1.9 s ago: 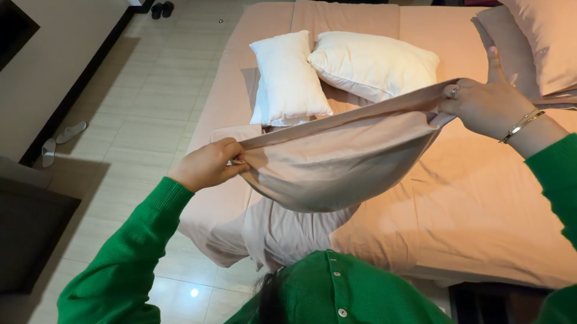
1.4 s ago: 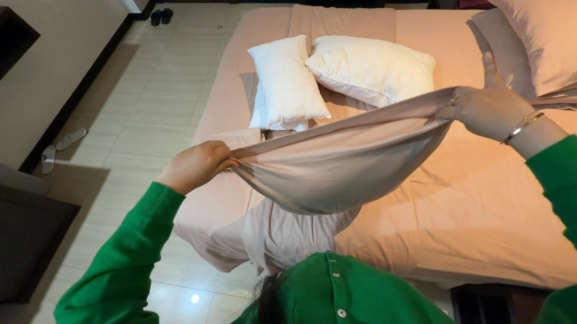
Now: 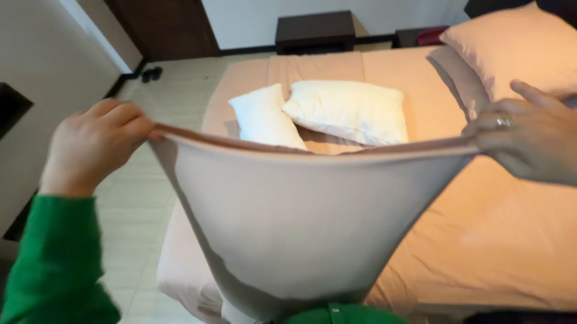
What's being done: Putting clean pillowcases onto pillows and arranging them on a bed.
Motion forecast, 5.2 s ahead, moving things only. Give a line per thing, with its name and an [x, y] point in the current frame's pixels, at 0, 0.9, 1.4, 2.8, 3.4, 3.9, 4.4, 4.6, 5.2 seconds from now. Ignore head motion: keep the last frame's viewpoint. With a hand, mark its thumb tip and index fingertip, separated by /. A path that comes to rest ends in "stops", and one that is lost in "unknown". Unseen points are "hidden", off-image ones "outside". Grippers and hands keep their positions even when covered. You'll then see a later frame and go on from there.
pillow in peach pillowcase: [302, 225] [323, 191] [340, 182] [343, 207] [361, 175] [340, 192] [338, 200] [329, 194] [326, 190]
left hand: [145, 128]/[139, 129] [260, 235]/[250, 241] [239, 158]/[256, 153] [298, 275]/[293, 259] [286, 149]/[290, 135] [258, 221]/[257, 217] [287, 285]/[283, 289] [260, 282]/[253, 273] [306, 192]/[300, 178]
right hand: [486, 149]/[473, 141] [351, 235]/[355, 243] [422, 205]/[410, 212] [390, 263]/[388, 266] [429, 222]/[442, 208] [345, 270]/[345, 262] [327, 269]/[325, 266] [329, 250]/[328, 244] [310, 185]/[312, 172]

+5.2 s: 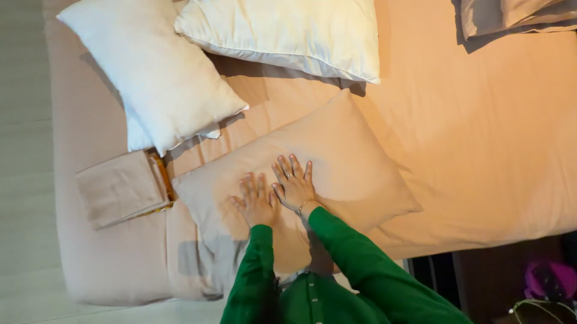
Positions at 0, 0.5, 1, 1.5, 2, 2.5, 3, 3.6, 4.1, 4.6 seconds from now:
pillow in peach pillowcase: [296, 187] [296, 187] [301, 185] [295, 176] [293, 183] [293, 183] [293, 183] [306, 186] [318, 210] [302, 223]
left hand: [271, 192]/[260, 175] [239, 170]/[218, 165] [237, 211]/[217, 211] [247, 247]/[229, 255] [277, 216]/[259, 203] [245, 221]/[223, 218] [246, 220]/[225, 216] [274, 268]/[260, 268] [204, 284]/[214, 280] [179, 195]/[178, 194]
right hand: [275, 185]/[274, 165] [308, 124]/[315, 111] [372, 128]/[381, 122] [379, 171]/[392, 163] [304, 206]/[307, 185] [349, 181]/[366, 166] [381, 162]/[393, 151] [378, 196]/[368, 204] [409, 192]/[404, 187] [378, 157]/[377, 153]

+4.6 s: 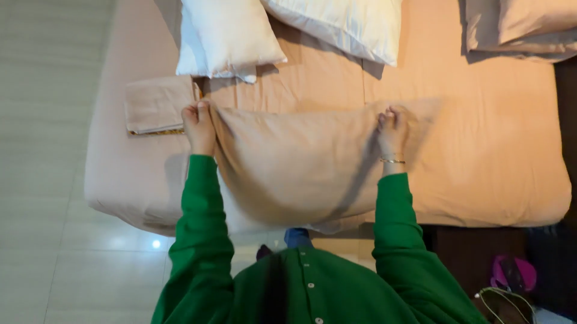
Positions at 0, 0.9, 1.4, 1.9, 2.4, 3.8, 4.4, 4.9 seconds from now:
pillow in peach pillowcase: [307, 162] [287, 133] [287, 133] [291, 136] [303, 132] [296, 150] [315, 147] [314, 145]
left hand: [204, 106]/[202, 107] [267, 109]/[255, 93] [233, 110]/[217, 101] [232, 176]/[216, 167] [289, 173]/[283, 153] [261, 185]/[249, 168] [204, 187]/[188, 174] [233, 99]/[223, 92]
right hand: [388, 112]/[387, 110] [294, 104]/[301, 89] [344, 94]/[358, 87] [375, 137]/[385, 138] [288, 169]/[290, 149] [400, 156]/[395, 166] [450, 141]/[432, 137] [421, 114]/[416, 114]

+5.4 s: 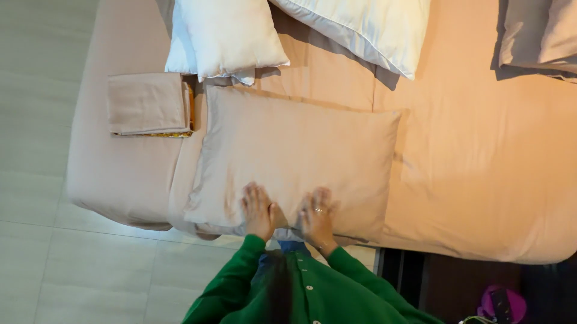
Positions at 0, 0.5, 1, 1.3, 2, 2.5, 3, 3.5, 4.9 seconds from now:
pillow in peach pillowcase: [296, 164] [296, 164] [296, 164] [296, 164] [296, 164] [296, 164] [296, 164] [306, 174] [295, 172]
left hand: [273, 205]/[260, 186] [288, 126]/[283, 108] [260, 130]/[247, 115] [248, 167]/[233, 154] [283, 208]/[265, 188] [252, 202]/[240, 185] [223, 198]/[209, 183] [211, 201]/[205, 192] [265, 183]/[256, 166]
right hand: [302, 213]/[309, 193] [293, 134]/[302, 116] [362, 132]/[372, 125] [388, 163]/[400, 158] [325, 205]/[339, 191] [323, 210]/[334, 193] [341, 214]/[358, 200] [398, 206]/[398, 205] [353, 187]/[362, 174]

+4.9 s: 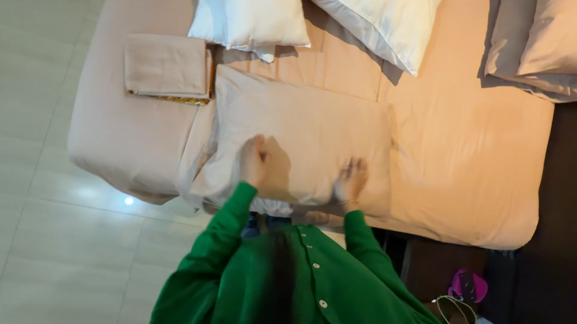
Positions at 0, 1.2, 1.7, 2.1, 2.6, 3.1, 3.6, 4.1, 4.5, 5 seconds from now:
pillow in peach pillowcase: [298, 146] [286, 160] [290, 190] [327, 228] [389, 274] [468, 299] outside [558, 196] [567, 199] [572, 211]
left hand: [268, 154]/[261, 137] [209, 196]/[215, 203] [197, 191]/[213, 188] [220, 193]/[234, 187] [276, 201]/[288, 193] [356, 185]/[364, 181] [508, 130]/[510, 132] [479, 164]/[453, 156] [464, 161]/[459, 165] [441, 190]/[440, 196]
right hand: [346, 169]/[355, 157] [371, 167]/[368, 176] [358, 222]/[354, 225] [383, 265]/[376, 263] [426, 321]/[416, 315] outside [531, 315]/[523, 306] [492, 252]/[477, 243] [498, 252]/[492, 247] [460, 251]/[454, 248]

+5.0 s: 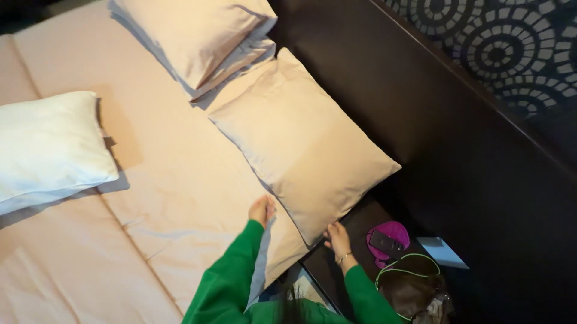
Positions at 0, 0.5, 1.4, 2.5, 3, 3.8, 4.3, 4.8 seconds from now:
large white pillow: [50, 148] [50, 148] [50, 148] [50, 148] [58, 139] [125, 227] [119, 253] [140, 275]
left hand: [267, 195]/[271, 201] [292, 267]/[293, 260] outside outside outside outside outside outside
right hand: [330, 224]/[330, 222] [297, 270]/[292, 263] outside [114, 206]/[114, 210] [94, 152]/[101, 159] [189, 250]/[189, 257] [186, 267]/[186, 279] [196, 305]/[199, 309]

